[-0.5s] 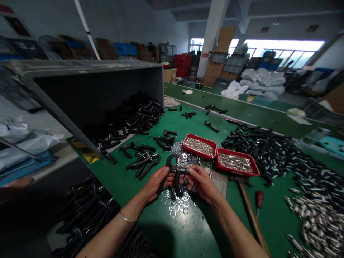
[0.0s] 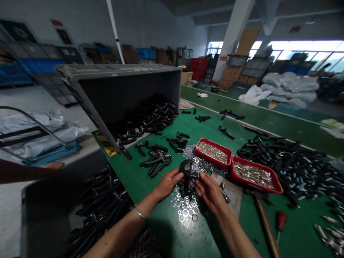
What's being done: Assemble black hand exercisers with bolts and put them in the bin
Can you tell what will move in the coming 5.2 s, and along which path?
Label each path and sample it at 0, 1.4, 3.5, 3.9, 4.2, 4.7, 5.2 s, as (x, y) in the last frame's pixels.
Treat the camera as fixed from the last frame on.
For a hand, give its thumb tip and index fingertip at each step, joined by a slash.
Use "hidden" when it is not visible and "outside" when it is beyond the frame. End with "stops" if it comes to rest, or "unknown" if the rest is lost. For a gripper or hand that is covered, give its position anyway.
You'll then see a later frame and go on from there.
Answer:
black hand exerciser: (187, 176) (178, 172) (185, 176) stops
black exerciser handle with spring: (224, 193) (224, 193) (229, 216) (231, 222) (233, 213) (232, 214) (227, 208)
black hooked exerciser handle: hidden hidden hidden hidden hidden (265, 134) (235, 163)
left hand: (183, 172)/(188, 169) (178, 171)/(180, 164) (192, 153)/(196, 154) (223, 157)/(228, 159) (253, 156)/(254, 159) (258, 137)/(259, 135) (224, 189)/(218, 180)
right hand: (201, 172)/(200, 175) (184, 181)/(183, 168) (230, 207)/(220, 208) (232, 208)/(223, 208) (230, 206)/(222, 209) (230, 206)/(222, 207) unknown

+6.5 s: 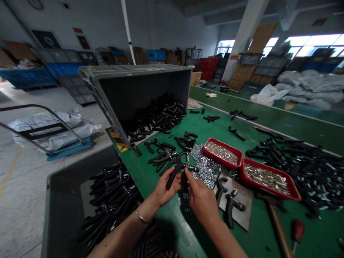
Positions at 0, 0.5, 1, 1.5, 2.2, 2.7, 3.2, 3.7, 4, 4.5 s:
black hand exerciser: (180, 169) (177, 170) (177, 167) (185, 170) (184, 173) (183, 174) (187, 180) (184, 180) (183, 176) (188, 177)
left hand: (176, 168)/(185, 170) (173, 166)/(183, 168) (173, 165)/(182, 166) (181, 170)/(185, 168) (183, 173)/(183, 173) (184, 177)/(187, 168) (191, 193)/(191, 178) (189, 194)/(191, 187) (190, 188)/(188, 189) (193, 184)/(191, 181)
right hand: (195, 187)/(186, 168) (192, 184)/(183, 167) (191, 195)/(184, 195) (204, 177)/(201, 178) (200, 177)/(198, 179) (197, 187)/(198, 181) (204, 185)/(202, 194) (199, 191)/(200, 189) (196, 188)/(198, 191) (203, 174)/(199, 186)

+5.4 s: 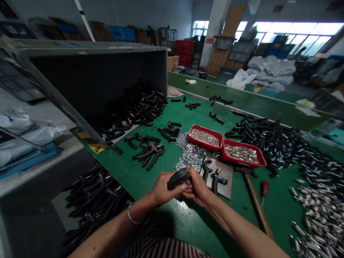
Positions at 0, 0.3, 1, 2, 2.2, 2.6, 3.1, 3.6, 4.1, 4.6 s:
black hand exerciser: (179, 178) (173, 169) (171, 170) (159, 166) (158, 169) (151, 151) (154, 154) stops
black exerciser handle with spring: (218, 181) (218, 181) (218, 181) (218, 181) (218, 181) (218, 181) (216, 182) (219, 185) (223, 188) (224, 193)
black hooked exerciser handle: (206, 171) (206, 171) (206, 171) (206, 171) (206, 171) (206, 171) (207, 174) (213, 167) (224, 176) (215, 177)
left hand: (186, 186)/(186, 184) (179, 178)/(176, 182) (174, 176)/(178, 180) (149, 157)/(165, 167) (151, 158)/(169, 169) (156, 154)/(147, 143) (208, 171)/(202, 169) (215, 170)/(209, 162) (230, 182)/(227, 175) (221, 169)/(220, 176)
right hand: (187, 165)/(189, 181) (180, 164)/(182, 177) (182, 161)/(181, 177) (173, 175)/(163, 161) (174, 174)/(165, 162) (195, 195)/(186, 187) (229, 173)/(217, 168) unknown

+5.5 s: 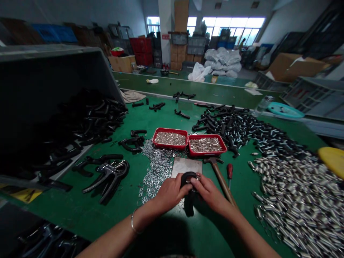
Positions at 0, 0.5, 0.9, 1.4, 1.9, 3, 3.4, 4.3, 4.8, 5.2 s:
black exerciser handle with spring: (192, 193) (184, 184) (184, 182) (184, 182) (184, 182) (188, 180) (187, 181) (177, 179) stops
black hooked exerciser handle: (186, 179) (185, 172) (181, 171) (181, 171) (181, 171) (188, 168) (183, 170) (188, 183) stops
claw hammer with wooden handle: (223, 184) (223, 184) (223, 184) (223, 184) (223, 184) (218, 183) (212, 184) (219, 210) stops
red-handled awl: (230, 173) (230, 173) (230, 173) (230, 173) (230, 173) (230, 173) (230, 173) (235, 156) (197, 160) (190, 156)
left hand: (191, 186)/(186, 182) (192, 164)/(186, 163) (200, 146)/(200, 148) (197, 147)/(198, 146) (180, 161)/(179, 161) (188, 180)/(188, 174) (186, 182)/(183, 163) (181, 178)/(181, 168) stops
right hand: (192, 180)/(190, 184) (207, 152)/(207, 152) (205, 145)/(204, 146) (208, 146)/(207, 147) (198, 165)/(197, 168) (216, 184)/(211, 172) (209, 187)/(201, 176) (228, 157)/(227, 158) (193, 162)/(194, 162) (191, 155)/(190, 158)

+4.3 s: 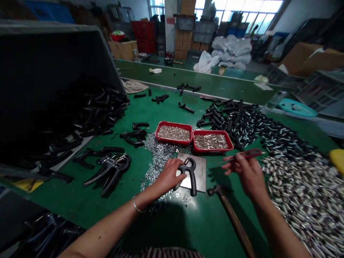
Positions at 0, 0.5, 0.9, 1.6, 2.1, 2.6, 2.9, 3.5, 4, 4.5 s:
red-handled awl: (247, 156) (205, 157) (197, 153) (199, 164) (221, 150) (241, 167) stops
left hand: (185, 174)/(186, 164) (185, 174)/(185, 164) (186, 174)/(185, 165) (186, 175)/(185, 165) (184, 174)/(184, 165) (169, 133)/(170, 133) (166, 130)/(166, 131) (167, 129)/(167, 130) (167, 128)/(167, 129) (189, 166)/(187, 167)
right hand: (239, 155)/(237, 156) (199, 159)/(200, 159) (198, 151)/(196, 154) (193, 163)/(196, 162) (222, 151)/(217, 155) (231, 142)/(228, 139) (183, 135)/(184, 137) (186, 131)/(186, 132) (192, 170)/(190, 171) (193, 173)/(188, 172)

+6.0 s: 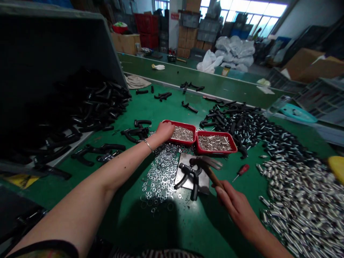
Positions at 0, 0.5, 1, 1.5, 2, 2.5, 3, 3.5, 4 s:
black hand exerciser: (109, 158) (109, 158) (109, 158) (109, 158) (109, 158) (109, 158) (109, 158) (109, 158) (107, 175)
black exerciser handle with spring: (183, 174) (183, 174) (183, 174) (183, 174) (185, 177) (189, 173) (184, 173) (104, 171) (104, 170)
black hooked exerciser handle: (196, 183) (196, 183) (196, 183) (196, 183) (197, 183) (197, 182) (192, 186) (111, 182) (107, 178)
claw hammer with wooden handle: (218, 186) (232, 204) (234, 204) (234, 204) (238, 190) (225, 179) (223, 191) (223, 197) (224, 207)
bunch of black hand exercisers: (106, 160) (106, 160) (106, 160) (106, 160) (106, 160) (106, 160) (106, 160) (106, 160) (88, 189)
left hand: (171, 130)/(172, 131) (171, 128)/(171, 130) (196, 154)/(197, 156) (197, 160)/(197, 161) (195, 165)/(195, 160) (192, 177)/(194, 173) (185, 184)/(181, 180) (101, 181)/(103, 175) (99, 179)/(100, 172)
right hand: (215, 188)/(215, 195) (226, 201)/(222, 207) (224, 201)/(219, 205) (224, 200)/(219, 204) (230, 193)/(227, 197) (218, 177)/(219, 185) (222, 195)/(219, 197) unknown

